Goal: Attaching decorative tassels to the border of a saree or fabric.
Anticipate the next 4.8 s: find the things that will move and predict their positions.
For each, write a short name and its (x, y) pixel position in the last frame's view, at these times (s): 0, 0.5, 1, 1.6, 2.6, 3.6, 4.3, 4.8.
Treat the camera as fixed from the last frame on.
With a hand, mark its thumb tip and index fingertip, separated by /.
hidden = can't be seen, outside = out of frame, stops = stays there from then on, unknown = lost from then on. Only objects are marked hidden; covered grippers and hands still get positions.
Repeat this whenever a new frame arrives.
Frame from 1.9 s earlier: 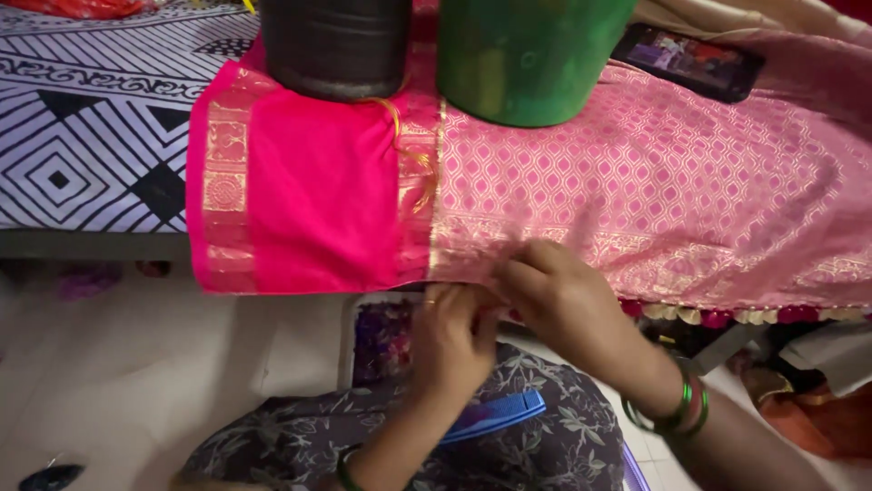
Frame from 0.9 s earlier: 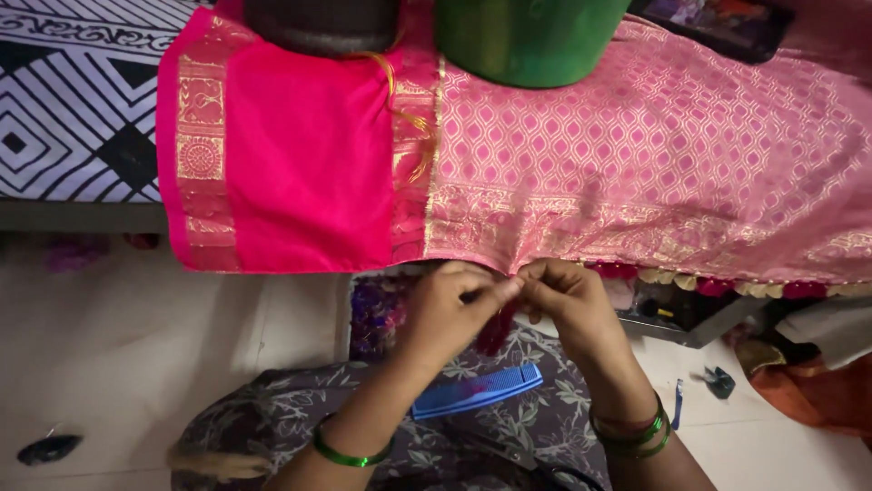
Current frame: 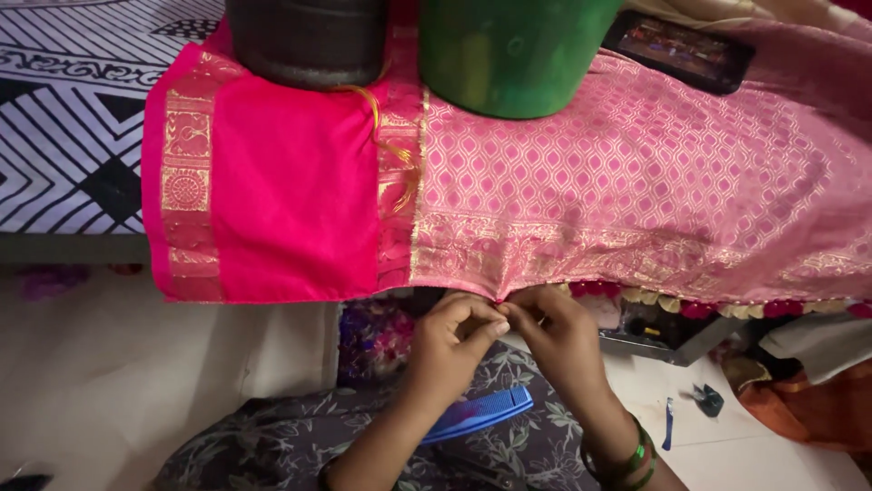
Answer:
magenta silk thread bundle: (497, 308) hidden hidden (502, 314) (488, 344) (496, 324) (484, 349) (493, 324)
left hand: (502, 324)/(498, 320) (500, 322)/(499, 315) (486, 315)/(488, 302) (497, 329)/(495, 324) (480, 320)/(492, 285) (487, 302)/(502, 269) (482, 318)/(488, 296) (484, 307)/(482, 301)
right hand: (511, 312)/(514, 306) (518, 322)/(508, 306) (507, 321)/(497, 301) (518, 289)/(516, 282) (516, 326)/(518, 318) (515, 326)/(516, 321) (518, 326)/(519, 317) (533, 331)/(508, 313)

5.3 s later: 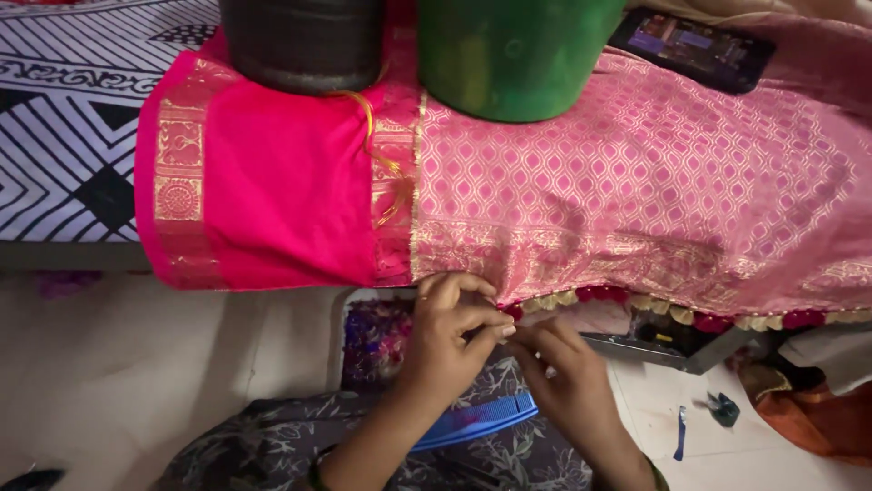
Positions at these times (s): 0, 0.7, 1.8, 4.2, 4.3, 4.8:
magenta silk thread bundle: (496, 322) (490, 355) (480, 336) (466, 372) (466, 369) (476, 322)
black-handled scissors: hidden hidden hidden hidden (594, 428) (577, 406)
left hand: (507, 330)/(502, 320) (495, 322)/(486, 318) (501, 332)/(493, 327) (486, 326)/(478, 327) (481, 322)/(474, 323) (474, 316)/(467, 314)
right hand: (517, 353)/(515, 333) (511, 326)/(514, 317) (551, 320)/(553, 300) (626, 474)/(618, 478) outside (592, 478)/(609, 465)

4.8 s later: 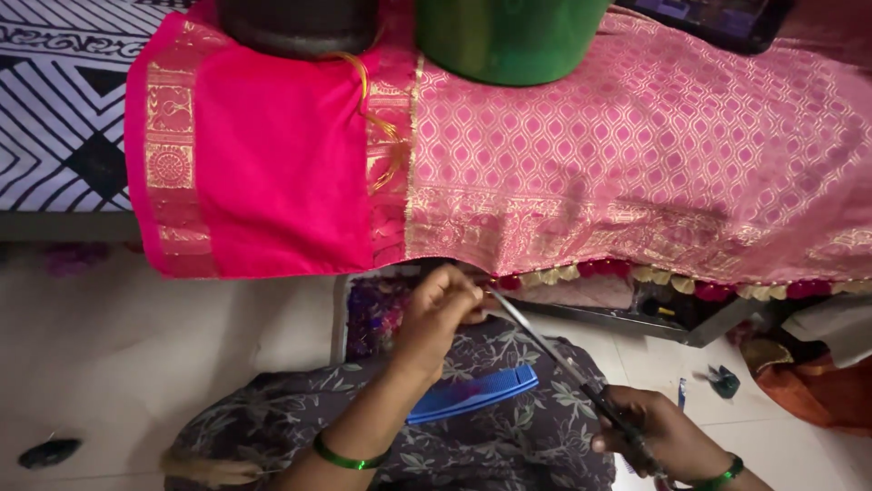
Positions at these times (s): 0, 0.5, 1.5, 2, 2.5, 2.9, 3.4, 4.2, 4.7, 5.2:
magenta silk thread bundle: (480, 297) (486, 310) (471, 327) (511, 345) (465, 339) (468, 370) (455, 338) (453, 351) (492, 363) (538, 376)
black-handled scissors: (579, 379) (622, 355) (603, 346) hidden hidden hidden hidden hidden hidden hidden
left hand: (477, 291)/(470, 290) (496, 286)/(503, 289) (477, 294)/(487, 294) (509, 336)/(522, 340) (459, 332)/(476, 338) (467, 356)/(483, 360) (409, 333)/(388, 295) (428, 361)/(436, 345) (491, 405)/(499, 347) (418, 387)/(430, 354)
right hand: (594, 448)/(610, 435) (643, 425)/(662, 390) (625, 393)/(627, 365) (539, 412)/(531, 400) (462, 419)/(454, 390) (481, 369)/(452, 346) (506, 313)/(498, 292) (514, 328)/(506, 328) (514, 393)/(507, 381) (599, 357)/(592, 346)

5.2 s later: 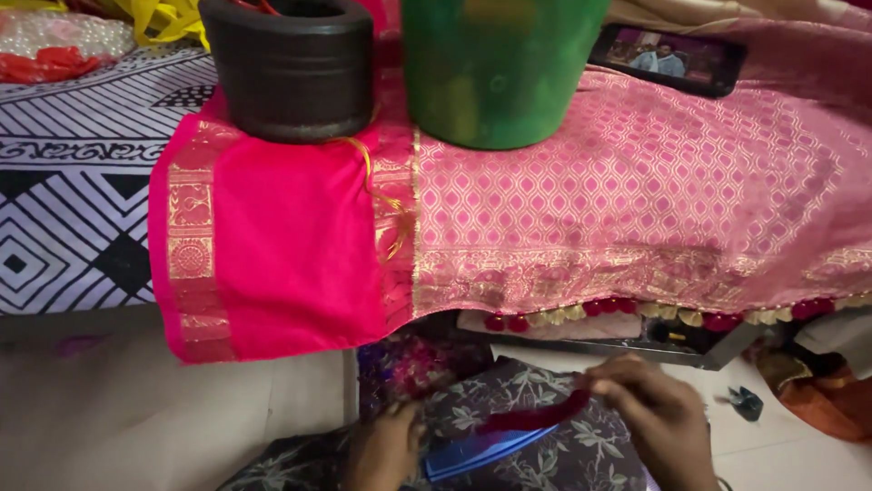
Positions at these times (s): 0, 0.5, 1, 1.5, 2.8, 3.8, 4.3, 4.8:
magenta silk thread bundle: (534, 416) (495, 420) (459, 423) hidden (572, 450) (569, 450) (586, 453) (585, 454)
blue plastic comb: (488, 446) (488, 446) (484, 445) (496, 435) hidden (575, 425) (644, 418) (627, 418)
left hand: (420, 436)/(429, 400) (485, 444)/(488, 428) (440, 394)/(441, 378) (410, 380)/(414, 377) (553, 446)/(551, 452) (531, 444)/(530, 450) (538, 453)/(537, 461) (538, 452)/(536, 458)
right hand: (592, 391)/(584, 380) (494, 443)/(488, 421) (505, 472)/(488, 453) (541, 435)/(530, 414) unknown

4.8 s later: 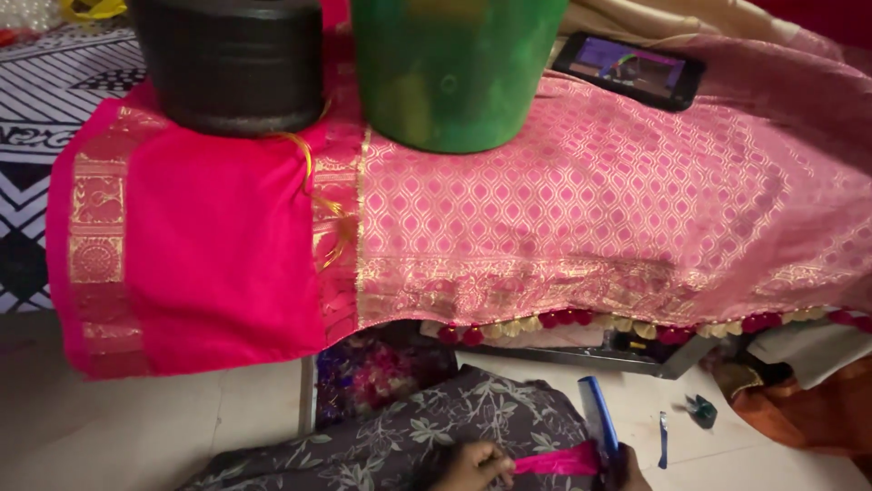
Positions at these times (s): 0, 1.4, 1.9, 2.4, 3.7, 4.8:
magenta silk thread bundle: (556, 462) (536, 457) (544, 454) (539, 453) hidden (539, 386)
blue plastic comb: (599, 423) hidden (540, 442) (546, 429) hidden (455, 483)
left hand: (510, 461)/(507, 468) (499, 458)/(496, 465) (501, 456)/(499, 464) (499, 458)/(496, 467) (375, 380)/(370, 374) (424, 386)/(414, 366)

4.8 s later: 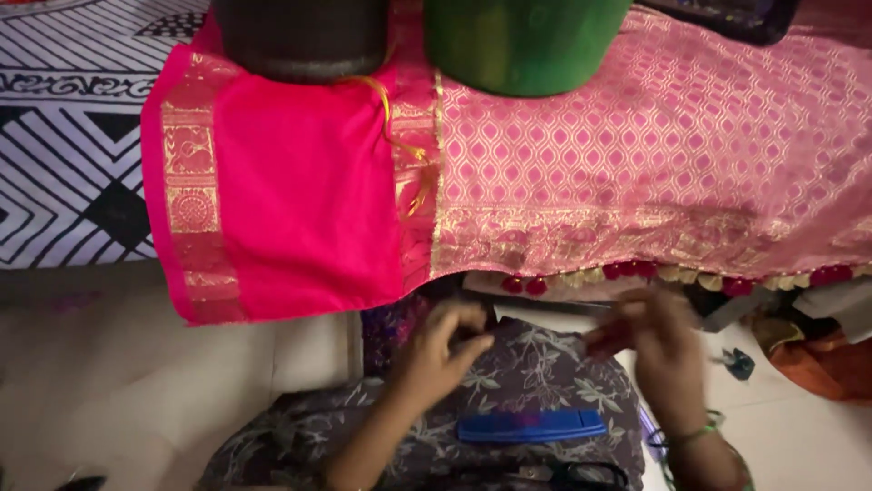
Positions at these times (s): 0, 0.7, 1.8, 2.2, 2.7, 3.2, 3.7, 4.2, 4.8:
magenta silk thread bundle: (608, 341) (496, 348) (486, 346) (493, 351) (500, 335) (490, 335) (574, 224) (528, 276) (492, 317)
left hand: (485, 337)/(473, 318) (503, 309)/(507, 307) (499, 300)/(509, 300) (490, 288)/(505, 298) (500, 289)/(519, 298) (495, 278)/(512, 285) (487, 281)/(498, 286) (485, 316)/(499, 298) (488, 308)/(499, 312)
right hand: (625, 313)/(616, 301) (524, 322)/(514, 324) (530, 319)/(546, 319) (514, 305)/(515, 296) (552, 277)/(557, 277) (551, 253)/(554, 251) (735, 110)/(753, 119) unknown

